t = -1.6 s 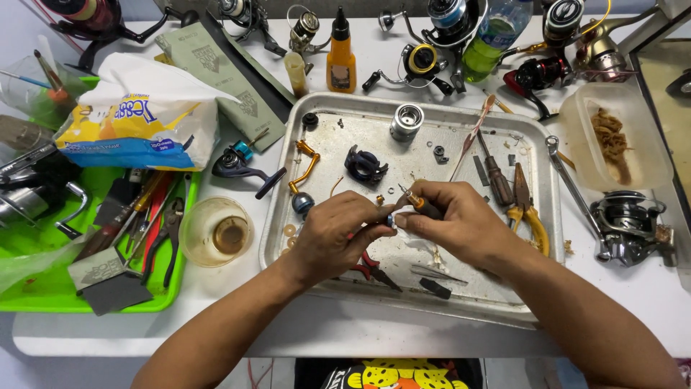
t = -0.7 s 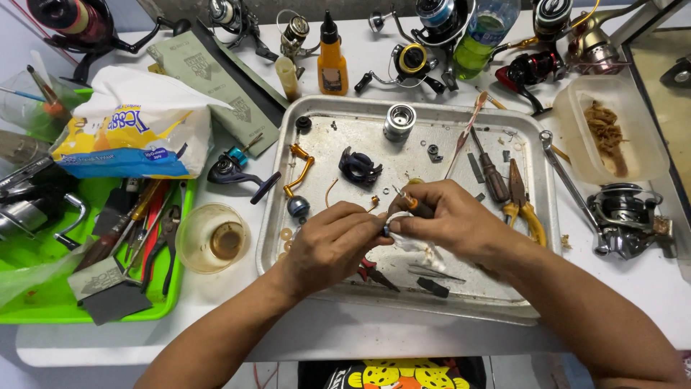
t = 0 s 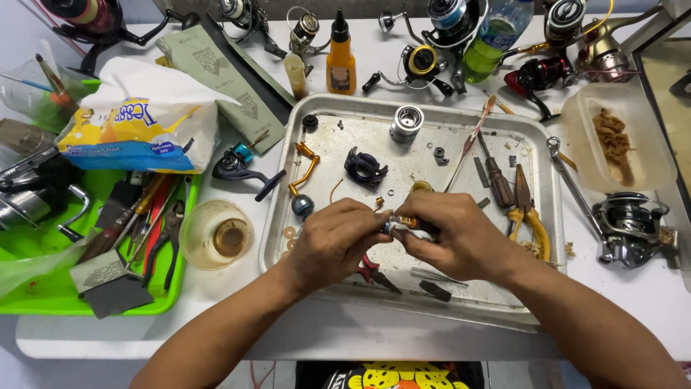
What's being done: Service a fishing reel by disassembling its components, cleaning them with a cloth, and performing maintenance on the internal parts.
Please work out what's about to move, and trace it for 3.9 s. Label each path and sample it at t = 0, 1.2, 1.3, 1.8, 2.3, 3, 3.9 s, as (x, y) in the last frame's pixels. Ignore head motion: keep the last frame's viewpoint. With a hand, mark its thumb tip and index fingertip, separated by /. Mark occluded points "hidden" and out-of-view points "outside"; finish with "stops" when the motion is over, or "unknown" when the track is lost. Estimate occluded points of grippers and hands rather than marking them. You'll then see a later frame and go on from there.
orange and black screwdriver: (416, 224) (427, 218) (428, 219) (424, 221) (464, 213) (431, 233) (418, 236)
crumpled white tissue: (402, 228) (417, 225) (417, 227) (416, 229) (460, 228) (457, 250) hidden
right hand: (400, 236)/(396, 230) (408, 225)/(400, 209) (406, 226)/(398, 210) (404, 246)/(402, 230) (440, 231)/(437, 215) (428, 246)/(425, 229) (430, 237)/(423, 232)

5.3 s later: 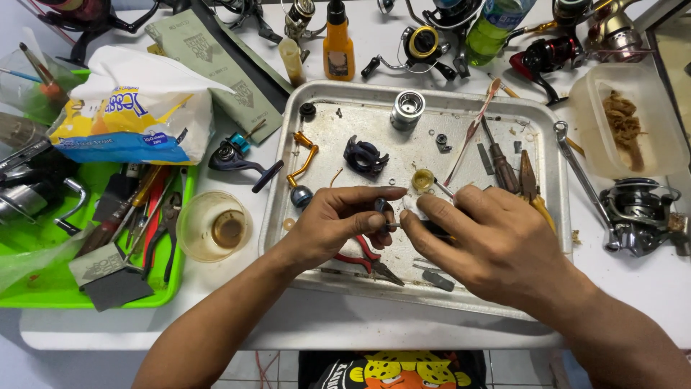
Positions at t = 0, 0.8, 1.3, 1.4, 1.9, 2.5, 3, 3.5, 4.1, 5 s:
small dark reel part: (381, 213) (374, 208) (381, 218) (384, 226) (377, 202) (372, 199) (374, 194) (397, 234) (397, 236) (411, 260)
orange and black screwdriver: (432, 228) (446, 201) (420, 209) (416, 204) (448, 179) (501, 217) (464, 258) (451, 228) (421, 240) (462, 257)
crumpled white tissue: hidden (433, 214) (414, 221) (411, 217) (437, 198) (491, 292) stops
left hand: (381, 221)/(401, 194) (367, 218)/(376, 180) (385, 225)/(382, 210) (390, 228)/(392, 219) (380, 211)/(374, 196) (367, 205)/(362, 190) (368, 194)/(367, 180) (395, 242)/(398, 229) (407, 253)/(405, 238) (411, 272)/(419, 258)
right hand: (429, 216)/(410, 217) (426, 230)/(421, 194) (391, 223)/(391, 206) (393, 212)/(393, 200) (427, 200)/(425, 179) (469, 235)/(463, 216) (458, 268)/(458, 253) (426, 240)/(432, 212) (416, 239)/(424, 237) (435, 272)/(428, 236)

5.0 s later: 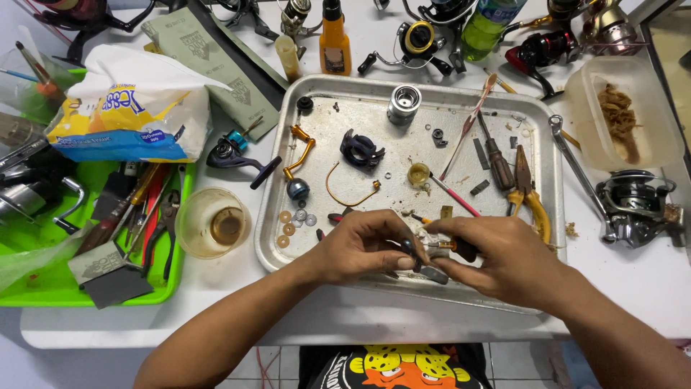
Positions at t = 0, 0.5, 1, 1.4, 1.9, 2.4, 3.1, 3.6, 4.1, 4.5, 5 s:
small dark reel part: (410, 253) (396, 217) (386, 210) (384, 214) (385, 214) (385, 210) (396, 199) (405, 217) (404, 220) (405, 222) (408, 226)
orange and black screwdriver: (460, 247) (507, 228) (443, 206) (421, 249) (419, 243) (417, 248) (413, 240) stops
left hand: (410, 265)/(418, 251) (389, 216)/(393, 205) (377, 203)/(385, 200) (374, 206)/(385, 202) (373, 207)/(381, 201) (375, 211)/(374, 201) (388, 206)/(382, 195) (396, 226)/(394, 213) (395, 229)/(395, 216) stops
right hand: (434, 266)/(426, 230) (478, 240)/(470, 217) (428, 216)/(431, 201) (416, 261)/(416, 248) (409, 248)/(417, 243) (409, 258)/(415, 248) (483, 288)/(493, 278) (444, 237)/(439, 216) (410, 233)/(416, 217) (412, 234)/(417, 226) (422, 236)/(425, 225)

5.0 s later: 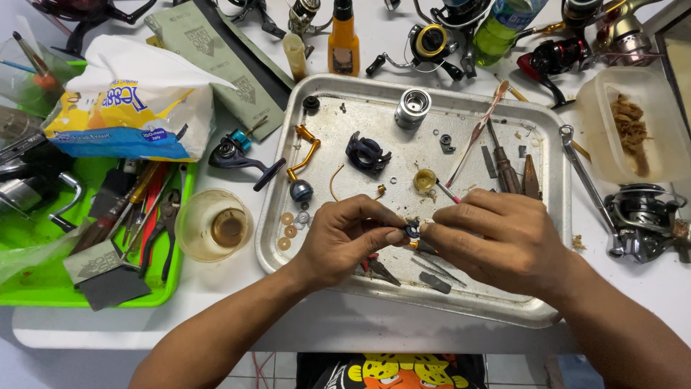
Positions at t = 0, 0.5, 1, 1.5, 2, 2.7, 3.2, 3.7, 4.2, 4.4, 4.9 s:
small dark reel part: (410, 230) (407, 231) (405, 240) (403, 234) (405, 232) (417, 254) (408, 252) (403, 251) (407, 250) (406, 249) (406, 244)
crumpled white tissue: hidden (421, 227) (420, 230) (418, 232) (456, 238) (460, 234) (472, 224) hidden hidden hidden hidden
left hand: (398, 237)/(401, 223) (403, 242)/(400, 232) (396, 241)/(396, 231) (396, 236)/(396, 234) (406, 243)/(405, 237) (410, 256)/(412, 247) (399, 246)/(405, 239) (394, 240)/(391, 230) (394, 241)/(389, 230) stops
right hand: (425, 241)/(428, 231) (414, 247)/(421, 235) (423, 244)/(417, 250) (418, 243)/(412, 249) (415, 237)/(408, 234) (424, 253)/(418, 242) (436, 234)/(426, 226) (419, 261)/(416, 246) (433, 247)/(438, 228) (414, 262)/(413, 239) (433, 238)/(431, 218)

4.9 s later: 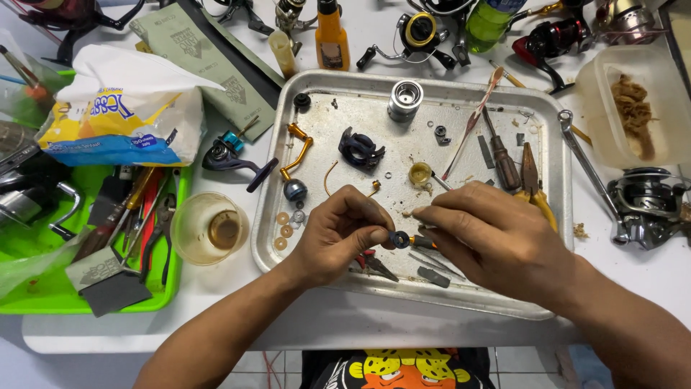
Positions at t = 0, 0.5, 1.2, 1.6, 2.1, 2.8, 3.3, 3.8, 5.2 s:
crumpled white tissue: hidden hidden (435, 211) (416, 220) (422, 228) (429, 252) hidden hidden hidden
left hand: (383, 235)/(376, 223) (389, 237)/(385, 227) (400, 235)/(400, 220) (392, 221)/(389, 222) (387, 227)/(388, 221) (387, 238)/(387, 218) (394, 240)/(393, 233) (391, 240)/(385, 230) (382, 228)/(378, 227)
right hand: (423, 232)/(420, 211) (416, 248)/(407, 231) (420, 202)/(423, 182) (414, 210)/(415, 170) (401, 249)/(391, 216) (415, 252)/(400, 243) (404, 249)/(402, 244) (399, 247)/(395, 239) (393, 240)/(387, 235)

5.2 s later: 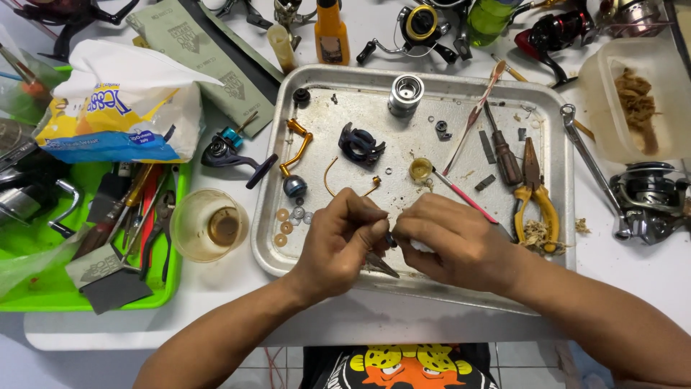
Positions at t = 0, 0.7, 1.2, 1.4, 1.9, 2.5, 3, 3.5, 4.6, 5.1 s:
small dark reel part: (391, 238) (390, 227) (398, 235) (396, 232) (400, 231) (397, 237) (398, 223) (456, 229) (462, 237) hidden
crumpled white tissue: hidden (464, 202) (456, 230) (455, 225) (478, 282) stops
clear plastic cup with brown residue: (209, 226) (209, 226) (209, 226) (209, 226) (209, 226) (209, 226) (209, 226) (209, 226) (299, 200) (392, 196)
left hand: (382, 224)/(379, 223) (370, 224)/(364, 221) (382, 240)/(379, 221) (380, 237)/(376, 222) (386, 241)/(381, 218) (395, 244)/(393, 223) (392, 226)/(396, 211) (239, 246)/(188, 174) (334, 235)/(307, 161) (404, 243)/(412, 154)
right hand: (394, 236)/(387, 231) (438, 206)/(431, 193) (418, 233)/(419, 222) (419, 229)/(419, 213) (429, 260)/(436, 239) (402, 249)/(415, 238) (401, 237)/(411, 225) (462, 241)/(459, 227) (468, 248)/(471, 237) (464, 259)/(466, 243)

